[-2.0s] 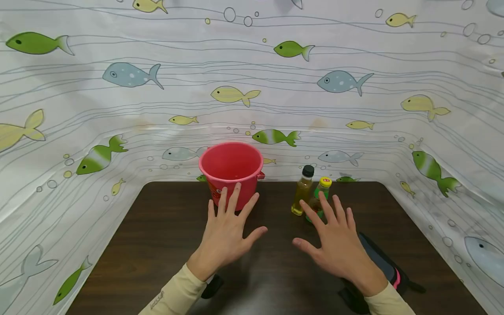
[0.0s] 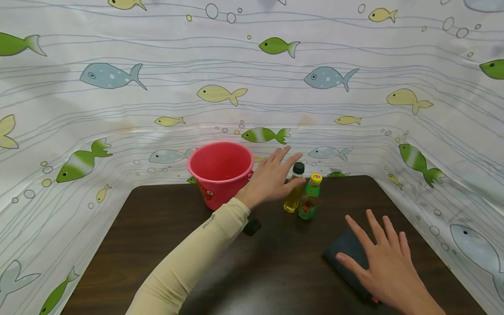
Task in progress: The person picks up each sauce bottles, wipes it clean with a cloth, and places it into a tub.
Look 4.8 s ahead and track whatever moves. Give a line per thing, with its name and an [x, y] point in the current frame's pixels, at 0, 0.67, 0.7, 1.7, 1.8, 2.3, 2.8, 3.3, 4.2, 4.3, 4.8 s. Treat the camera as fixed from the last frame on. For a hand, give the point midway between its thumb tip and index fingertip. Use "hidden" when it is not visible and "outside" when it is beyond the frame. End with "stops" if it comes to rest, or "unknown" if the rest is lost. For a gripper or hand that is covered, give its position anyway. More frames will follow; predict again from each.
yellow oil bottle with dark cap: [294, 190] [294, 190] [294, 190] [293, 190] [293, 190] [292, 190] [286, 191] [283, 194] [241, 227] stops
left hand: [298, 168] [298, 166] [298, 166] [296, 172] [295, 172] [294, 174] [290, 169] [285, 171] [241, 208] [240, 210] [242, 215]

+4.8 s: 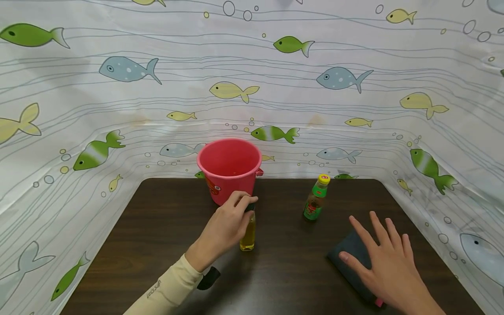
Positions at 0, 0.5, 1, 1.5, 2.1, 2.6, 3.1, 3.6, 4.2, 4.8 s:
dark gray cloth with pink trim: [356, 259] [356, 259] [356, 259] [356, 259] [364, 260] [367, 255] hidden hidden [381, 240] [359, 246]
right hand: [341, 236] [338, 244] [333, 260] [332, 260] [335, 258] [345, 249] unknown

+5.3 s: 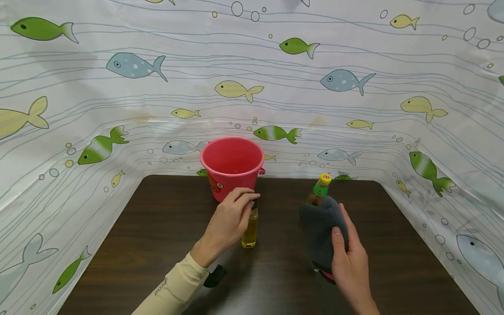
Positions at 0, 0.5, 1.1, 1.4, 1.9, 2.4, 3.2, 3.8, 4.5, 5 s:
dark gray cloth with pink trim: [323, 234] [268, 231] [261, 229] [261, 229] [260, 233] [261, 236] [262, 245] [264, 248] [266, 231] [273, 218]
right hand: [332, 215] [266, 213] [254, 211] [253, 207] [254, 210] [256, 217] [256, 233] [256, 230] [259, 215] [271, 201]

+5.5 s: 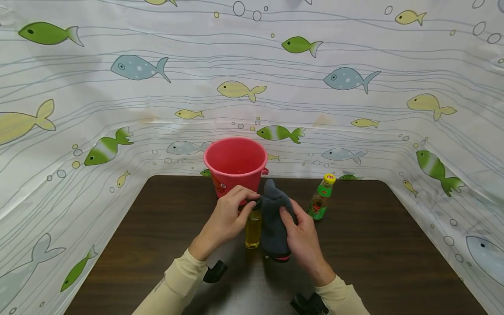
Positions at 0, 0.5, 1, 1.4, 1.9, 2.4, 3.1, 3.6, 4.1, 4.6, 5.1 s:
dark gray cloth with pink trim: [275, 221] [271, 224] [268, 225] [267, 224] [266, 225] [264, 225] [267, 231] [266, 235] [266, 235] [265, 232] [270, 221]
right hand: [272, 203] [266, 206] [264, 205] [262, 205] [259, 205] [257, 211] [262, 223] [264, 232] [262, 230] [260, 217] [270, 205]

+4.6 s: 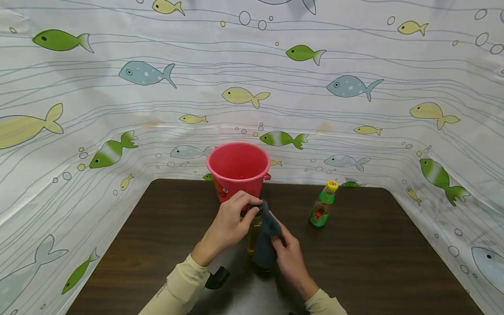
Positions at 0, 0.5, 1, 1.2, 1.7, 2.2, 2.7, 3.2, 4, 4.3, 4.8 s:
dark gray cloth with pink trim: [267, 237] [273, 227] [280, 225] [282, 226] [280, 229] [269, 235] [266, 238] [266, 243] [266, 253] [267, 252] [270, 233]
right hand: [263, 222] [273, 210] [282, 207] [284, 208] [280, 210] [263, 215] [260, 219] [263, 228] [260, 233] [260, 227] [268, 215]

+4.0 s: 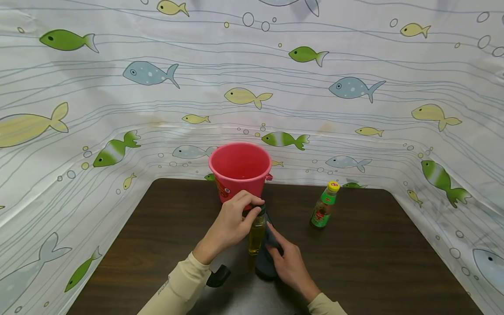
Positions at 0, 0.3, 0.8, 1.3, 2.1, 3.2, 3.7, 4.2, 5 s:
dark gray cloth with pink trim: [268, 253] [268, 252] [272, 233] [278, 231] [274, 233] [268, 237] [269, 245] [269, 251] [272, 240]
right hand: [261, 233] [262, 227] [270, 215] [277, 211] [270, 210] [262, 219] [263, 229] [265, 238] [265, 221]

